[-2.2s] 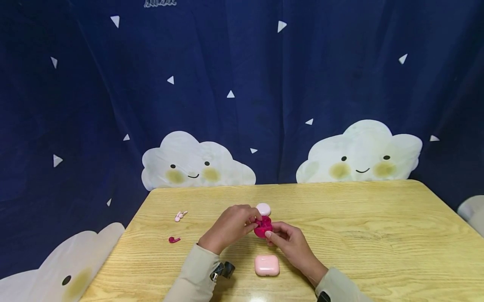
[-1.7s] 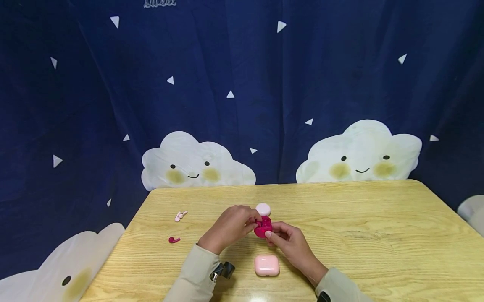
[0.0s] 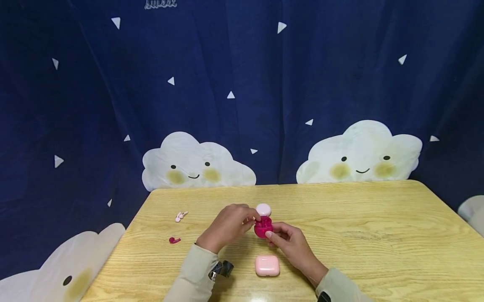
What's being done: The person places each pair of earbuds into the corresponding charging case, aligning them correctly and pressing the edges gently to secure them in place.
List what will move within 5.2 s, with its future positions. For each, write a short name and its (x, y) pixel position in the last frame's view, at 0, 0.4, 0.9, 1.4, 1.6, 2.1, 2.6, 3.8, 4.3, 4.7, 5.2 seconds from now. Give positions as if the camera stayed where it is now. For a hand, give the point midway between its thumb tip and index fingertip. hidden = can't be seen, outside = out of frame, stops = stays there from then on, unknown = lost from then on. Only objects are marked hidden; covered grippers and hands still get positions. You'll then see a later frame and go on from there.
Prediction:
left hand: (259, 221) (252, 216) (240, 211) (215, 212) (206, 211) (190, 214) (178, 227) (177, 239) (174, 242) stops

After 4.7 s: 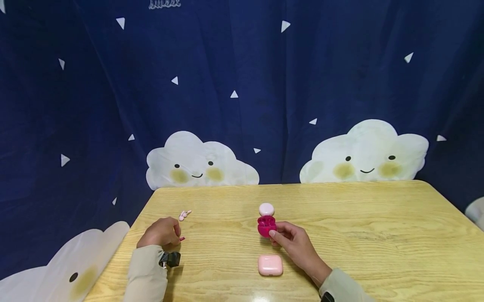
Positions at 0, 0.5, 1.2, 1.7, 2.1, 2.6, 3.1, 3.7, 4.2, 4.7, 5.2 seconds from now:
magenta earbud: (181, 239) (183, 239) (183, 238) (184, 235) (184, 234) (185, 232) (196, 227) (207, 225) (211, 221) (224, 215) (241, 209)
left hand: (179, 240) (179, 242) (180, 240) (182, 236) (186, 233) (189, 231) (200, 229) (211, 226) (215, 222) (226, 216) (243, 210)

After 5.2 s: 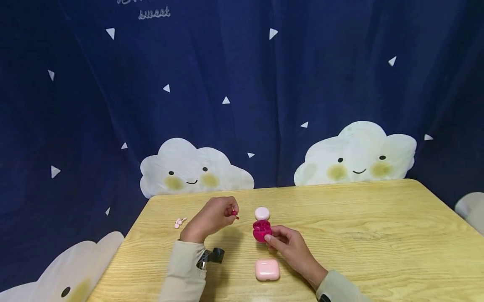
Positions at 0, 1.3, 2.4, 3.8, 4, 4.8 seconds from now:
magenta earbud: (234, 214) (257, 222) hidden hidden hidden hidden
left hand: (238, 215) (261, 224) (264, 227) stops

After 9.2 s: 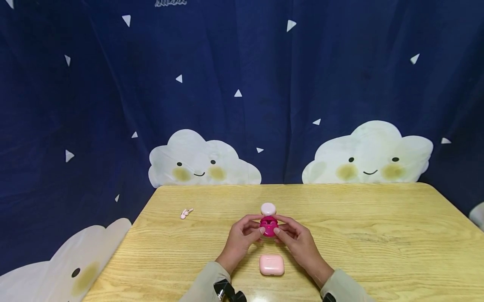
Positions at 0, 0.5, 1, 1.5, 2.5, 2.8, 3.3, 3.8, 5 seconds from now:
left hand: (265, 223) (266, 223) (266, 224) (266, 224) (267, 227) (268, 228) (269, 233) stops
right hand: (277, 223) (277, 223) (277, 224) (277, 224) (274, 229) (274, 230) stops

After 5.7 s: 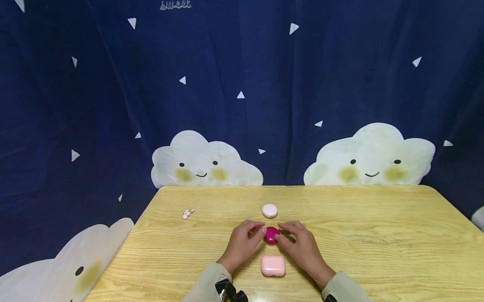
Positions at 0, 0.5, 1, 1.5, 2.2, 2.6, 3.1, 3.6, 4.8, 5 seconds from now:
left hand: (267, 226) (258, 211) (259, 207) (259, 205) (259, 204) (260, 204) (261, 205) (264, 207) stops
right hand: (278, 230) (282, 219) (280, 210) (278, 211) (280, 209) (282, 206) (281, 207) (278, 208) stops

